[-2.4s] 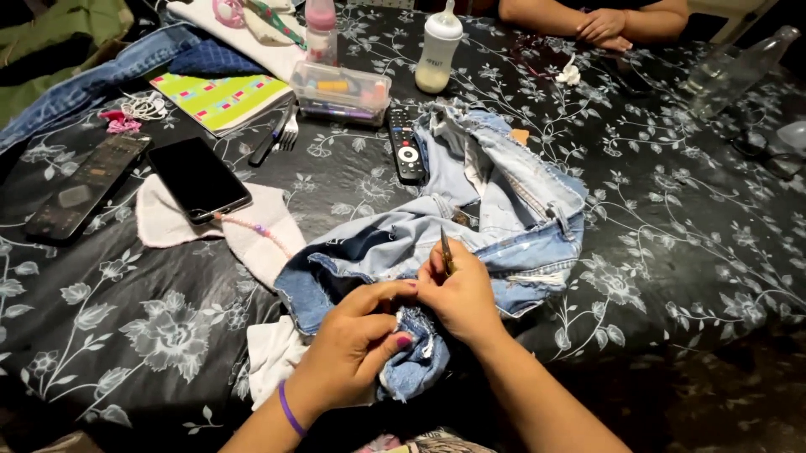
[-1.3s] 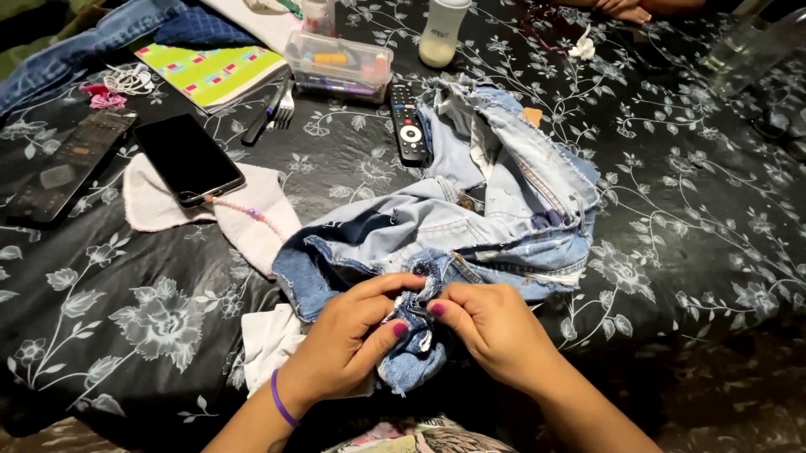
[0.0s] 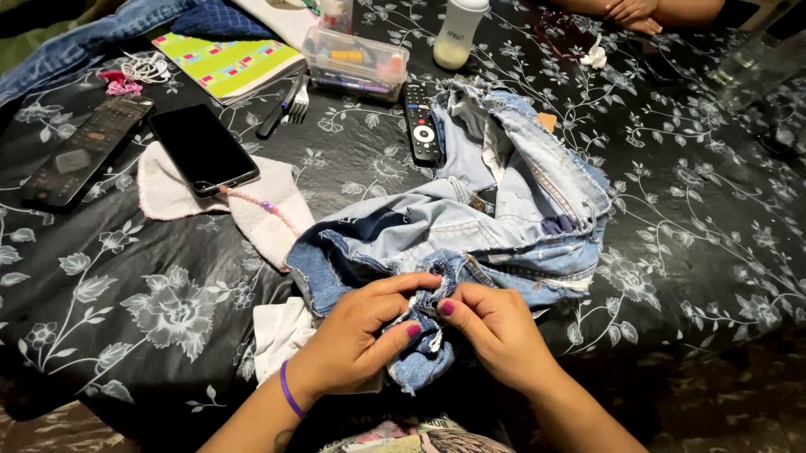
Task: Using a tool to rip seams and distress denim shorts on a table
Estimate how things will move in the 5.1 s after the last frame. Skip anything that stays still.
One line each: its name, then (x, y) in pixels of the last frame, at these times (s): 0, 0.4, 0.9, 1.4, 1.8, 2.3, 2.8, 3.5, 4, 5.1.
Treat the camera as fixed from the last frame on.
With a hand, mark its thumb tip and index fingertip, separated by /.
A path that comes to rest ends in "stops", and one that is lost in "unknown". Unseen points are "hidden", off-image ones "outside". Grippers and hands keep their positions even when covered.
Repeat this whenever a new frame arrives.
right hand: (442, 303)/(463, 329) (443, 307)/(460, 330) (441, 322)/(440, 330) (437, 321)/(440, 332) (437, 327)/(439, 334) (436, 323)/(439, 334) (449, 314)/(447, 327) (428, 322)/(435, 340) (438, 328)/(441, 344) (441, 327)/(449, 348)

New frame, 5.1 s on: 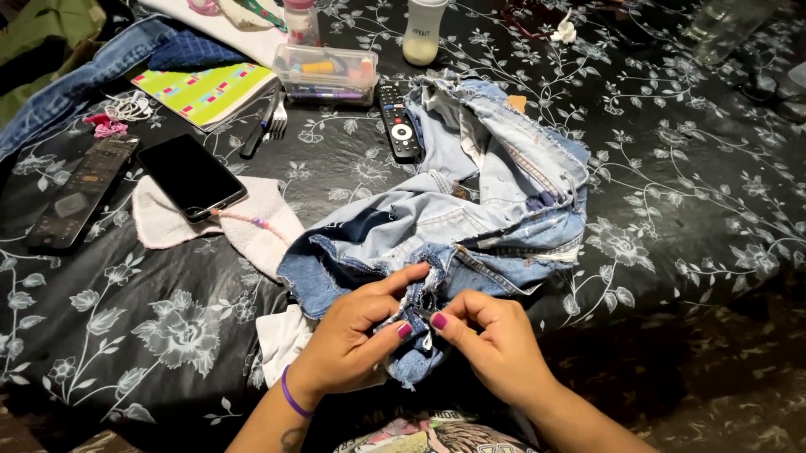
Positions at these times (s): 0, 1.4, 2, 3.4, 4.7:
yellow-handled thread snips: (431, 313) (435, 312) (452, 320) (443, 314) (443, 318)
left hand: (408, 323)/(381, 342) (410, 327)/(387, 343) (411, 325)/(382, 339) (411, 335)/(405, 343) (417, 336)/(413, 341)
right hand: (436, 316)/(447, 335) (439, 316)/(448, 332) (428, 313)/(442, 330) (445, 320)/(461, 340) (409, 324)/(413, 324)

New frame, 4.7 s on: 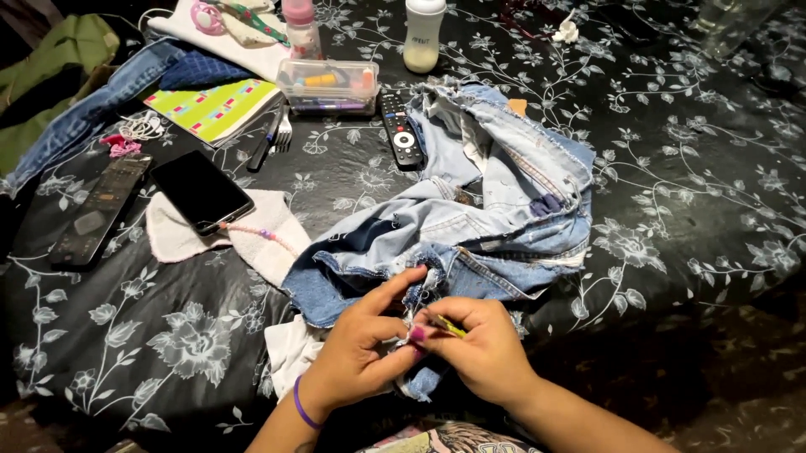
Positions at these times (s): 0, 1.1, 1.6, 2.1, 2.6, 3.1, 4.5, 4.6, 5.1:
yellow-handled thread snips: (447, 327) (453, 290) (456, 289) (435, 314) hidden hidden (450, 315) (453, 313) (456, 317)
left hand: (421, 346)/(417, 351) (419, 331)/(412, 318) (416, 333)/(423, 309) (416, 344)/(417, 305) (422, 359)/(429, 317) (425, 357)/(434, 326) (402, 317)/(413, 318) (404, 316)/(406, 324) (399, 317)/(404, 324)
right hand: (413, 333)/(418, 334) (424, 301)/(427, 306) (433, 293)/(429, 289) (438, 321)/(441, 326) (432, 328)/(455, 335) (441, 326)/(459, 333) (429, 328)/(438, 328) (432, 328)/(439, 328) (431, 332)/(433, 327)

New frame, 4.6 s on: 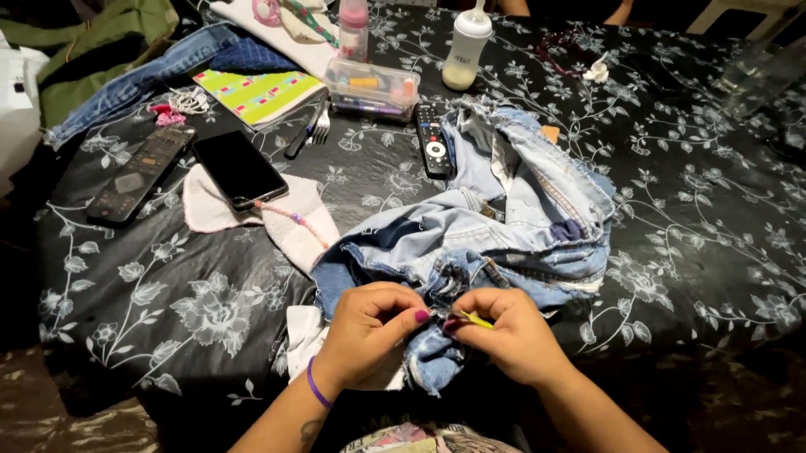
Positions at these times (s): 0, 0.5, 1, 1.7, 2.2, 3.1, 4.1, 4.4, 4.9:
light blue denim shorts: (472, 238) (473, 238) (474, 238) (472, 237) (471, 237) (471, 238) (479, 249) (476, 249) (484, 250)
yellow-handled thread snips: (469, 317) (470, 322) (463, 311) (443, 319) (431, 316) hidden (478, 345) stops
left hand: (424, 311)/(424, 320) (420, 312)/(423, 320) (434, 321)/(429, 324) (418, 313)/(419, 316) (418, 318)/(420, 323) (422, 325)/(420, 328) (427, 403)/(429, 411) (438, 430)/(445, 429) (457, 385)/(458, 368)
right hand: (446, 329)/(453, 330) (444, 333)/(446, 329) (437, 316)/(437, 315) (450, 326)/(454, 321) (430, 327)/(439, 318) (432, 325)/(438, 325) (465, 354)/(456, 339) (470, 349)/(466, 344) (458, 350)/(464, 344)

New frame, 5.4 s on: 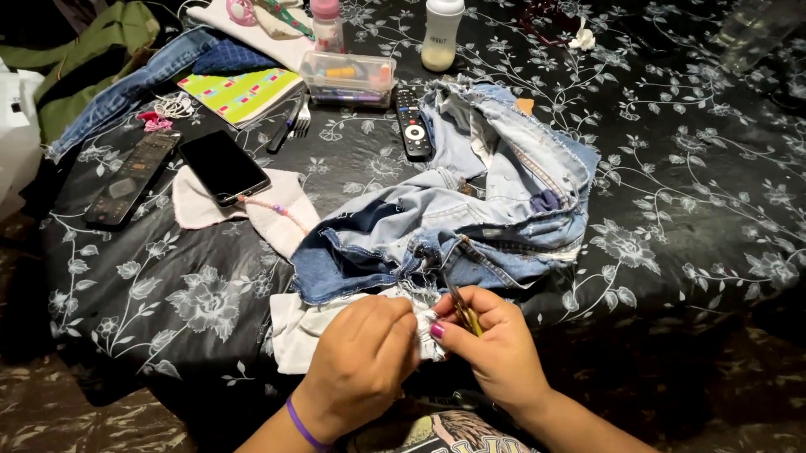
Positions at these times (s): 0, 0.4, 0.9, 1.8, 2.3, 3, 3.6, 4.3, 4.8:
light blue denim shorts: (453, 223) (452, 223) (448, 221) (455, 222) (451, 213) (455, 214) (450, 214) (445, 186) (462, 192)
yellow-handled thread snips: (465, 312) (459, 325) (485, 296) (476, 234) (478, 244) (495, 233) (497, 220) (522, 144) (461, 190)
left hand: (418, 332)/(415, 319) (374, 309)/(383, 312) (417, 294)/(417, 310) (331, 263)/(344, 272) (423, 251)/(421, 246) (423, 272)/(414, 246) (387, 216)/(389, 223) (327, 85)/(345, 98) (344, 161)/(349, 161)
right hand: (432, 327)/(436, 314) (433, 338)/(430, 323) (456, 289)/(459, 289) (441, 248)/(466, 248) (437, 258)/(466, 259) (448, 246)/(479, 253) (457, 229)/(473, 239) (490, 191)/(518, 167) (420, 215)/(458, 193)

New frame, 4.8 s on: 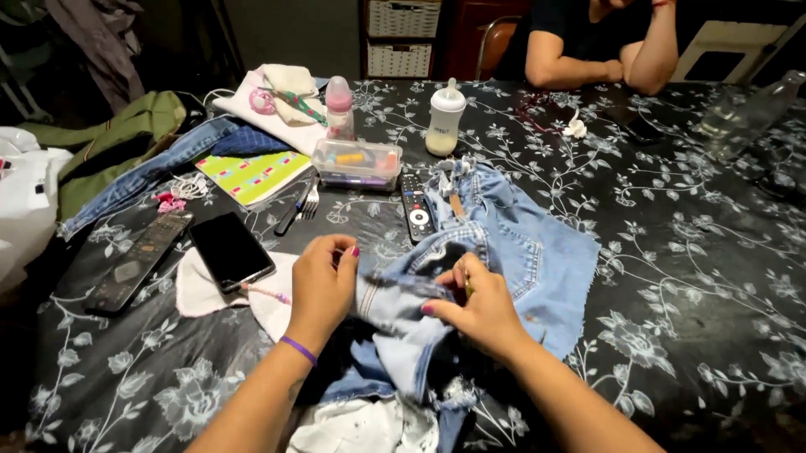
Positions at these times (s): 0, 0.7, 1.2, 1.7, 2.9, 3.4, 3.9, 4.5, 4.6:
light blue denim shorts: (469, 287) (476, 244) (477, 255) (474, 252) (470, 243) stops
yellow-handled thread snips: (467, 284) (469, 289) (468, 288) (466, 314) (475, 358) (474, 353) (476, 353) (469, 352) (469, 353)
left hand: (350, 252)/(355, 250) (416, 279)/(414, 277) (407, 290)/(405, 305) (402, 322)/(393, 316) (413, 290)/(410, 294) (411, 297)/(413, 296) (401, 294)/(402, 285) (419, 303)/(417, 304) (419, 303)/(416, 302)
right hand: (425, 308)/(465, 287) (427, 294)/(461, 288) (429, 307)/(456, 296) (431, 321)/(458, 311) (443, 337)/(466, 335) (442, 331)/(465, 329) stops

